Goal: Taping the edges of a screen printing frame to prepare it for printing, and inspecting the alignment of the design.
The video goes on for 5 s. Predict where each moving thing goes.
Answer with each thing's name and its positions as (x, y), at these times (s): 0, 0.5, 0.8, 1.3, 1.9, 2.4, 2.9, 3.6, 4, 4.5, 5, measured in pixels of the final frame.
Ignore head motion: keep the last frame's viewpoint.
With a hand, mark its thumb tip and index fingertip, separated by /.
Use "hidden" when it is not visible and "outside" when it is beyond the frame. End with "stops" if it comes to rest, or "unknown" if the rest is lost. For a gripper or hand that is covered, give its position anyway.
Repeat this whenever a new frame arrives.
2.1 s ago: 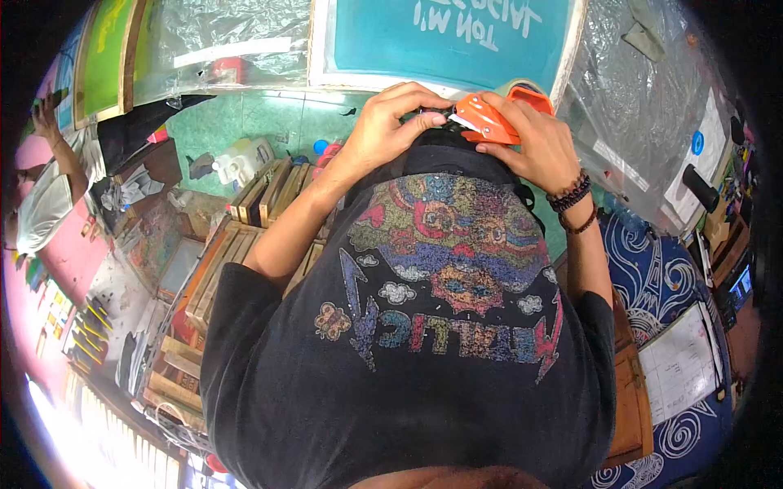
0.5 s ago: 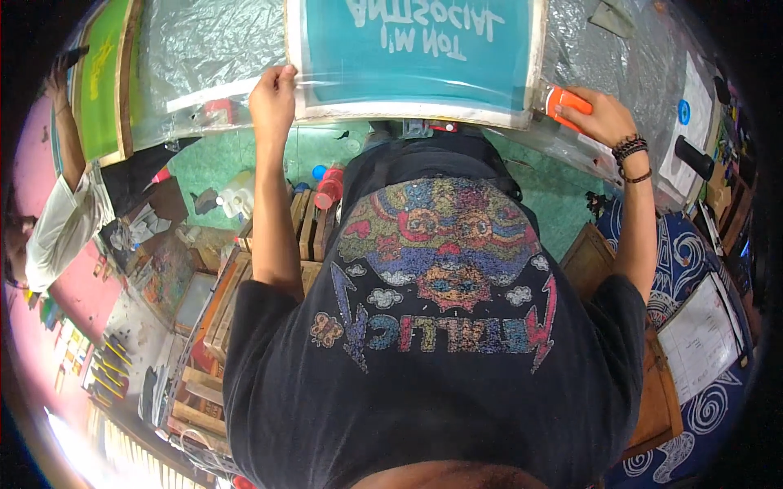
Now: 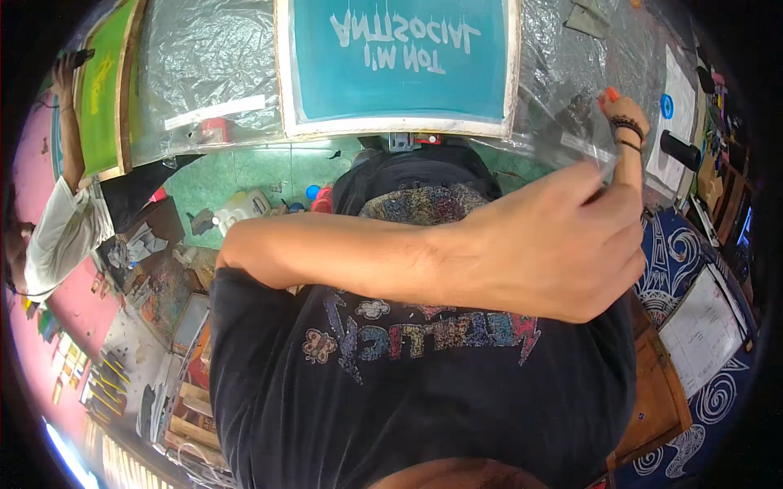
left hand: (598, 253)/(594, 236) (576, 60)/(591, 77) (577, 102)/(593, 95) (167, 4)/outside (294, 102)/(290, 95) (295, 102)/(290, 101) (298, 95)/(294, 104) (301, 93)/(292, 103) (303, 89)/(293, 100) stops
right hand: (596, 95)/(616, 102) (589, 41)/(578, 31) (518, 54)/(467, 23) (465, 96)/(459, 83) (505, 113)/(504, 109) (508, 106)/(510, 104) (504, 96)/(508, 101) (498, 92)/(506, 99) (498, 89)/(505, 97) (493, 86)/(500, 94) (492, 88)/(507, 92)

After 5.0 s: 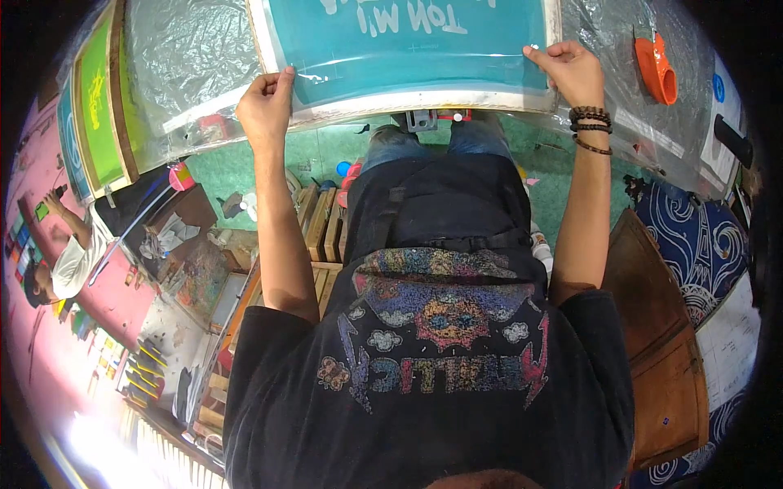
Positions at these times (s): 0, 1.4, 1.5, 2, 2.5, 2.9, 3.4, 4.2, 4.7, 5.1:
orange tape dispenser: (656, 68) (656, 68) (656, 68) (656, 68) (656, 68) (656, 68) (656, 68) (645, 49) (648, 62) (557, 107)
left hand: (291, 68)/(283, 80) (291, 69)/(289, 78) (291, 69)/(289, 78) (294, 70)/(291, 78) (257, 82)/(273, 90) (249, 80)/(270, 76) (286, 83)/(271, 77) (564, 144)/(566, 123) (425, 97)/(410, 75) (462, 148)/(426, 92)
right hand: (527, 51)/(545, 57) (412, 76)/(463, 35) (392, 77)/(443, 35) (313, 101)/(343, 48) (291, 106)/(313, 55) (287, 117)/(286, 71) (521, 90)/(550, 57) (628, 46)/(657, 42) (633, 64)/(661, 50) (546, 125)/(550, 80)

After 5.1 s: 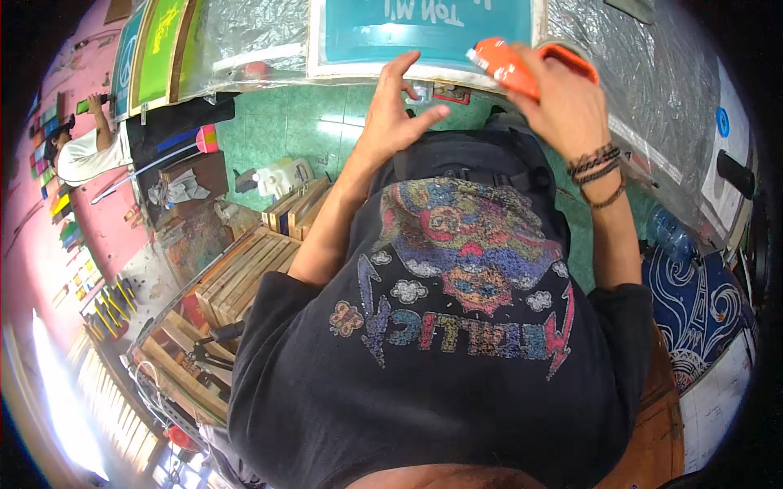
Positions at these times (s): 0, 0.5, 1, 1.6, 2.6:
orange tape dispenser: (524, 68) (478, 115) (467, 118) (459, 111) (562, 104)
left hand: (445, 109)/(421, 58) (433, 144)/(436, 117) (423, 124)/(431, 122) (419, 104)/(424, 95) (310, 61)/(311, 63)
right hand: (519, 91)/(520, 49) (491, 147)/(461, 101) (475, 159)/(455, 100) (459, 150)/(458, 96) (557, 116)/(570, 88)

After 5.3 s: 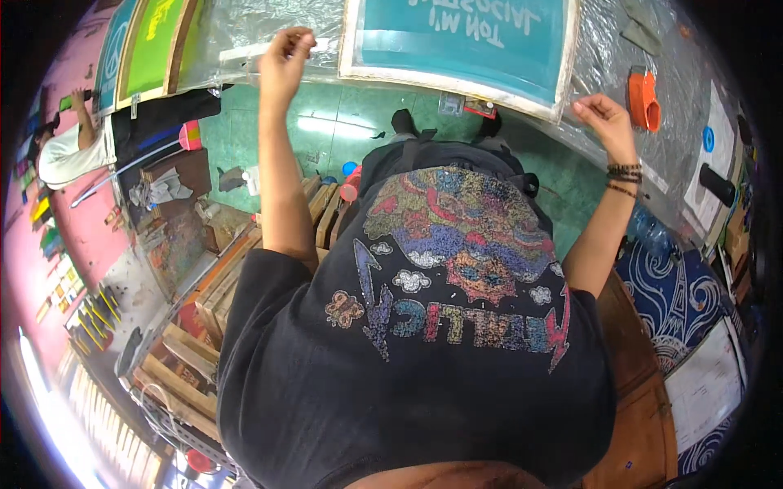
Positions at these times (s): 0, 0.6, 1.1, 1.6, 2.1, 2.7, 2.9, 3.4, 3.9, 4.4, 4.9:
teal screen printing frame with lettering: (459, 43) (459, 43) (459, 43) (459, 43) (459, 43) (459, 43) (459, 43) (459, 43) (459, 43) (459, 43) outside
strip of clear tape: (443, 71) (449, 77) (453, 79) (450, 78) (448, 76) (447, 80) (449, 80) (452, 84) (456, 86) (453, 93) hidden
left hand: (309, 35)/(308, 30) (332, 49)/(327, 51) (338, 57)/(338, 60) (342, 55)/(330, 57) (339, 54)/(328, 57) (342, 54)/(330, 56) (344, 53)/(332, 55) (342, 53)/(328, 40) (415, 93)/(416, 73) (334, 81)/(322, 70) (353, 17)/(345, 44)
right hand: (577, 106)/(574, 98) (568, 101)/(570, 104) (565, 99)/(566, 103) (554, 91)/(560, 97) (549, 89)/(557, 97) (548, 89)/(558, 98) (548, 89)/(561, 98) (556, 92)/(579, 95) (510, 126)/(509, 97) (563, 107)/(576, 89) (576, 59)/(562, 80)

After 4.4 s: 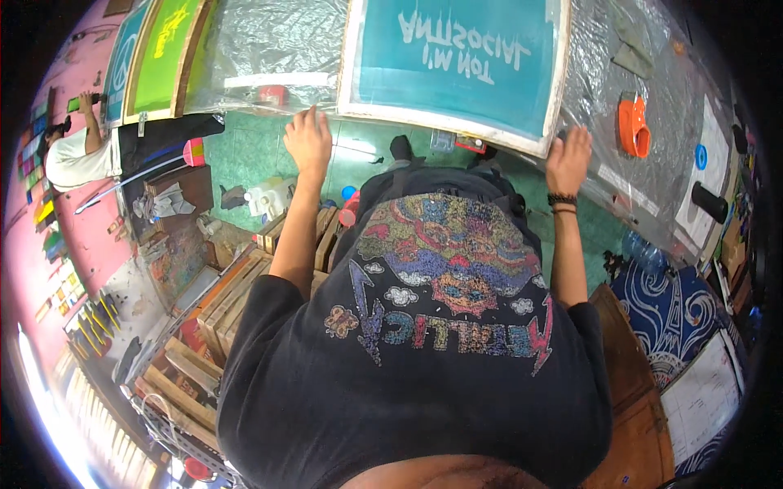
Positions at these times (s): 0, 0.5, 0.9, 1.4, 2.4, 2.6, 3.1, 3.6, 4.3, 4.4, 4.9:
teal screen printing frame with lettering: (455, 61) outside outside hidden hidden hidden hidden hidden hidden hidden hidden
left hand: (330, 114)/(318, 103) (347, 50)/(341, 75) (335, 71)/(329, 82) (159, 157)/(193, 140) unknown
right hand: (550, 135)/(563, 116) (564, 85)/(551, 106) (578, 59)/(565, 72) unknown

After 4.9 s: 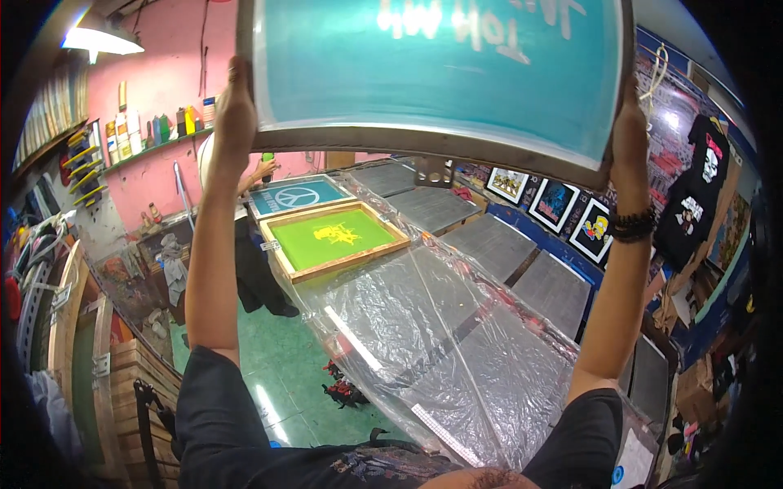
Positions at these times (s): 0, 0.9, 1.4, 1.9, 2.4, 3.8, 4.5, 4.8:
teal screen printing frame with lettering: (438, 67) (348, 70) (344, 77) (384, 81) (458, 77) (468, 91) (464, 168) (442, 293)
left hand: (236, 62)/(256, 69) (168, 122)/(186, 112) (171, 131)/(188, 125) (191, 117)/(210, 106) (242, 63)/(289, 80) (243, 51)/(290, 59) (306, 169)/(312, 162) (323, 270)/(331, 272)
right hand: (634, 80)/(604, 78) (540, 34)/(513, 48) (537, 52)/(515, 84) (584, 77)/(570, 83) (660, 117)/(631, 107) (670, 132)/(639, 119) (643, 233)/(625, 219) (576, 351)/(569, 342)

